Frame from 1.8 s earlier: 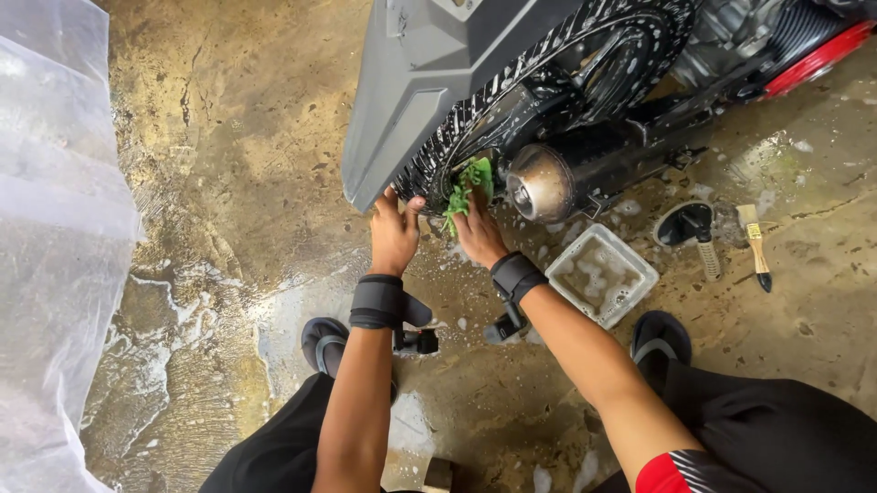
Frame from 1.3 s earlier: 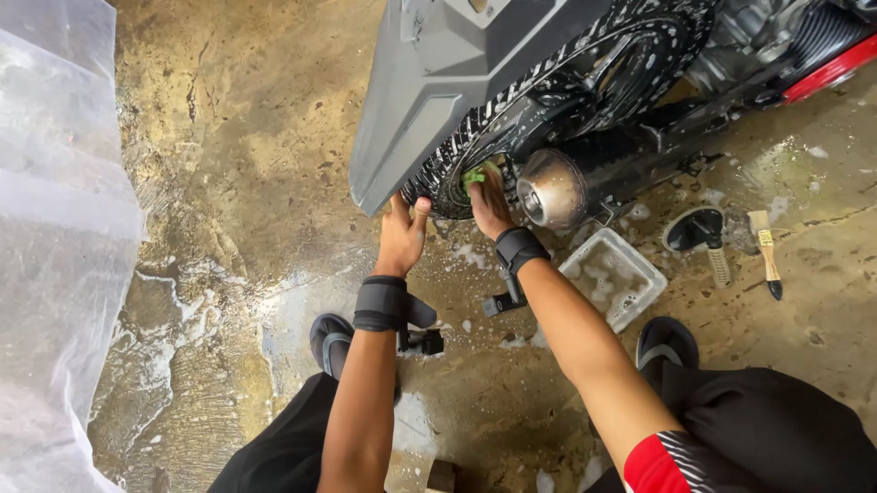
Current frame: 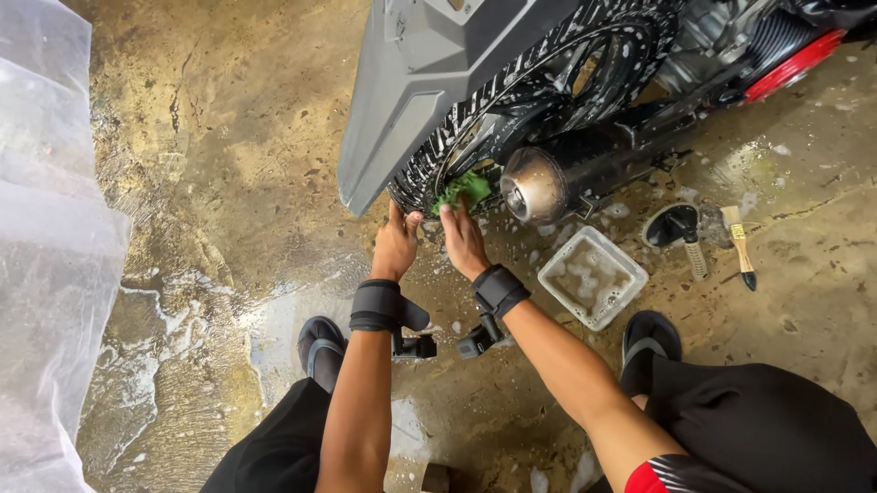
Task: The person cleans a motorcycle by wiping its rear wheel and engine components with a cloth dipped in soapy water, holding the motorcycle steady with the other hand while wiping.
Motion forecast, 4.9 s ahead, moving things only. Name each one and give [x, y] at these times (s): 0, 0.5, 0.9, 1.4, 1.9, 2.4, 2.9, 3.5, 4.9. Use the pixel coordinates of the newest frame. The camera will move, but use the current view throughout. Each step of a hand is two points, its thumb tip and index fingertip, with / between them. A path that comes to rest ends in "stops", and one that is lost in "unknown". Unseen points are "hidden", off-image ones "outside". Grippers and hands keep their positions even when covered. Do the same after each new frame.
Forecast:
green cleaning cloth: [463, 192] [469, 183] [471, 185] [484, 177] [473, 191] [478, 177] [485, 183] [490, 181] [473, 185]
left hand: [420, 210]/[398, 191] [422, 213]/[399, 192] [424, 212]/[372, 180] [426, 215]/[378, 184] [425, 211]/[379, 180] [425, 211]/[386, 181] [429, 215]/[393, 188] [433, 213]/[394, 186] [418, 199]/[375, 172]
right hand: [450, 205]/[446, 200] [454, 180]/[476, 160] [452, 203]/[471, 179] [476, 178]/[499, 170] [448, 221]/[474, 189] [459, 203]/[478, 169] [460, 218]/[488, 192] [473, 216]/[494, 184] [470, 216]/[477, 185]

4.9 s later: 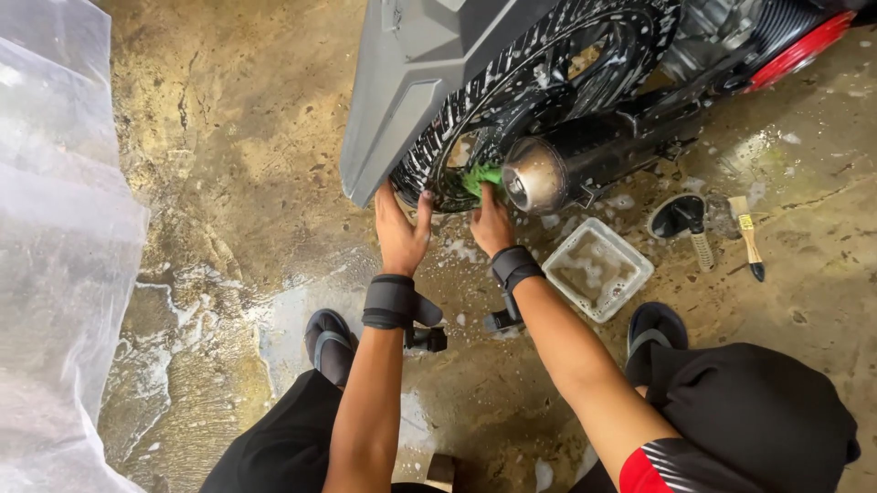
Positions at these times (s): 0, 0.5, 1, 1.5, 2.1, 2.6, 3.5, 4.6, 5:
green cleaning cloth: [481, 179] [477, 188] [464, 188] [471, 191] [456, 187] [464, 180] [482, 170] [478, 170] [470, 172]
black motorcycle rear wheel: [537, 99] [539, 98] [544, 92] [545, 90] [544, 87] [535, 84] [545, 87] [552, 86] [546, 81]
left hand: [425, 194]/[382, 167] [421, 191]/[387, 167] [423, 193]/[389, 169] [427, 203]/[392, 181] [413, 189]/[396, 182] [418, 183]/[383, 167] [427, 198]/[403, 196] [434, 208]/[410, 195] [434, 206]/[391, 185]
right hand: [478, 210]/[484, 179] [478, 205]/[474, 181] [459, 205]/[466, 175] [478, 215]/[480, 173] [458, 200]/[466, 170] [465, 207]/[469, 176] [481, 189]/[483, 184] [474, 174]/[474, 169] [462, 192]/[466, 188]

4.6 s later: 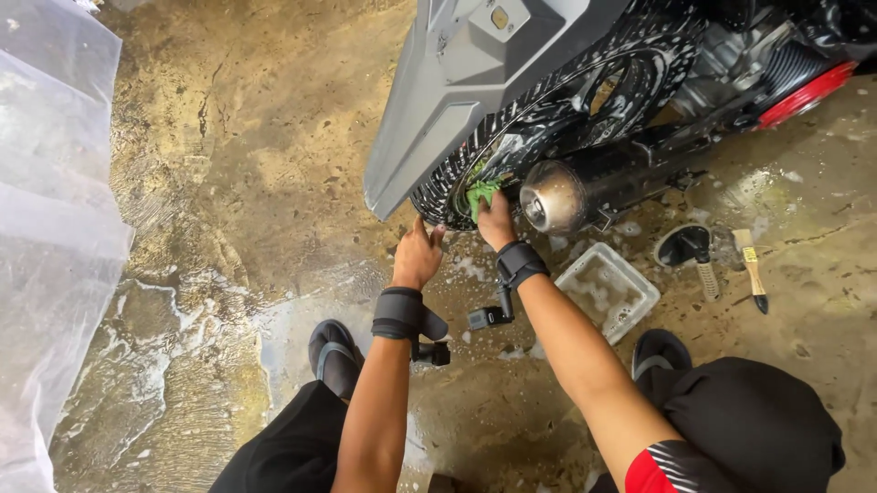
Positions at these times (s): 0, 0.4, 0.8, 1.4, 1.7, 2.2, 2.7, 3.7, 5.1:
green cleaning cloth: [482, 194] [476, 194] [492, 167] [481, 200] [482, 200] [484, 204] [509, 200] [491, 213] [484, 180]
left hand: [441, 227]/[418, 214] [441, 224]/[401, 203] [438, 225]/[397, 190] [438, 203]/[408, 177] [435, 208]/[403, 185] [434, 213]/[400, 189] [442, 216]/[411, 194] [436, 220]/[416, 209] [440, 217]/[400, 193]
right hand: [479, 199]/[479, 194] [469, 213]/[472, 209] [485, 189]/[493, 152] [484, 222]/[470, 197] [474, 217]/[473, 195] [479, 223]/[476, 205] [514, 204]/[511, 184] [486, 237]/[486, 203] [477, 201]/[471, 198]

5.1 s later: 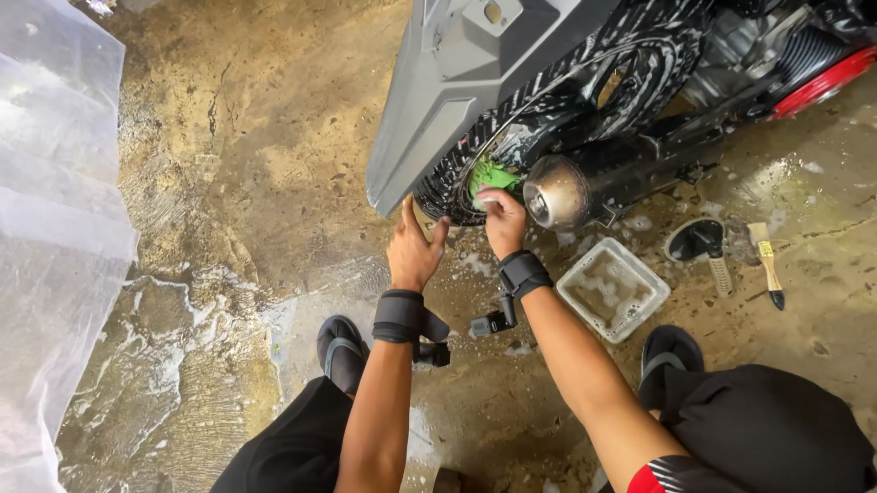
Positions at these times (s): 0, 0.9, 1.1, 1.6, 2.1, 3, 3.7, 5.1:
green cleaning cloth: [492, 179] [490, 177] [501, 195] [495, 180] [516, 190] [490, 185] [478, 178] [499, 160]
left hand: [446, 219]/[405, 194] [450, 191]/[420, 174] [448, 193]/[421, 178] [447, 194]/[420, 179] [448, 200]/[419, 181] [443, 213]/[414, 198] [437, 201]/[410, 185] [438, 215]/[418, 206]
right hand: [484, 201]/[479, 197] [487, 191]/[505, 163] [502, 213]/[505, 200] [488, 196]/[485, 181] [517, 218]/[514, 191] [491, 211]/[492, 189] [460, 195]/[475, 177] [481, 185]/[505, 147]

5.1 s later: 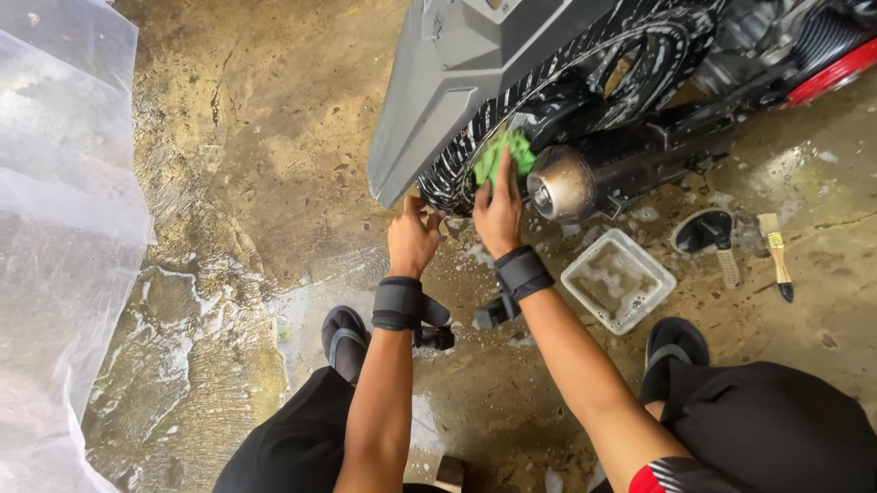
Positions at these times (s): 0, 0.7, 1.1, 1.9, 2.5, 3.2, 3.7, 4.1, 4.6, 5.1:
green cleaning cloth: [503, 156] [497, 190] [500, 165] [514, 184] [478, 166] [505, 178] [478, 182] [485, 173] [473, 189] [474, 195]
left hand: [441, 213]/[420, 203] [444, 213]/[409, 182] [448, 214]/[409, 174] [448, 207]/[405, 176] [445, 211]/[406, 181] [436, 196]/[406, 175] [441, 200]/[411, 180] [442, 207]/[417, 193] [451, 229]/[428, 211] [445, 233]/[437, 211]
right hand: [484, 181]/[508, 143] [488, 218]/[498, 180] [499, 176]/[506, 156] [517, 191]/[527, 174] [471, 190]/[478, 166] [505, 206]/[504, 189] [474, 202]/[474, 189] [472, 196]/[474, 183] [470, 209]/[466, 194] [460, 221]/[459, 196]

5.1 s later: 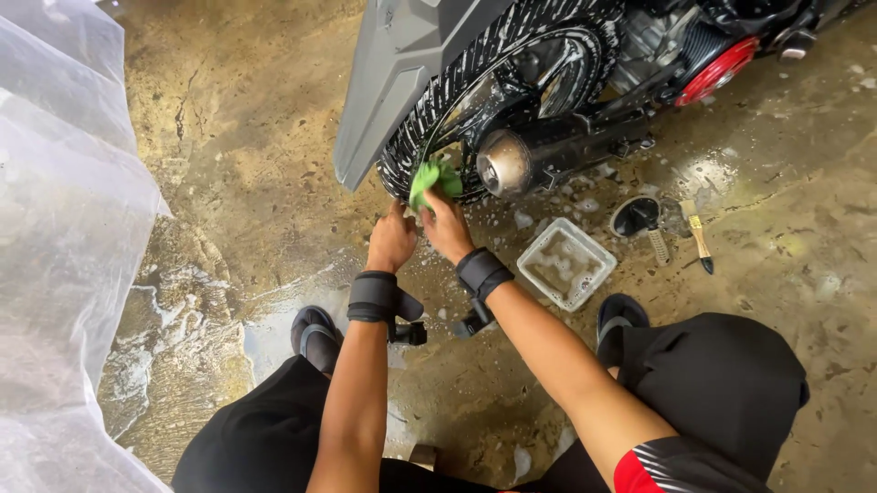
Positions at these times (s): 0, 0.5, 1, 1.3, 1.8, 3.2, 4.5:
green cleaning cloth: [433, 182] [442, 152] [531, 123] [581, 116] [559, 127] [592, 119] [647, 119]
left hand: [410, 220]/[401, 201] [429, 176]/[419, 140] [514, 183]/[507, 130] [524, 182]/[516, 141] [527, 183]/[515, 145] [528, 180]/[518, 147] [531, 176]/[524, 142]
right hand: [422, 206]/[420, 183] [448, 188]/[436, 158] [527, 165]/[530, 142] [568, 146]/[571, 133] [554, 160]/[557, 146] [582, 153]/[606, 103] [650, 127]/[649, 111]

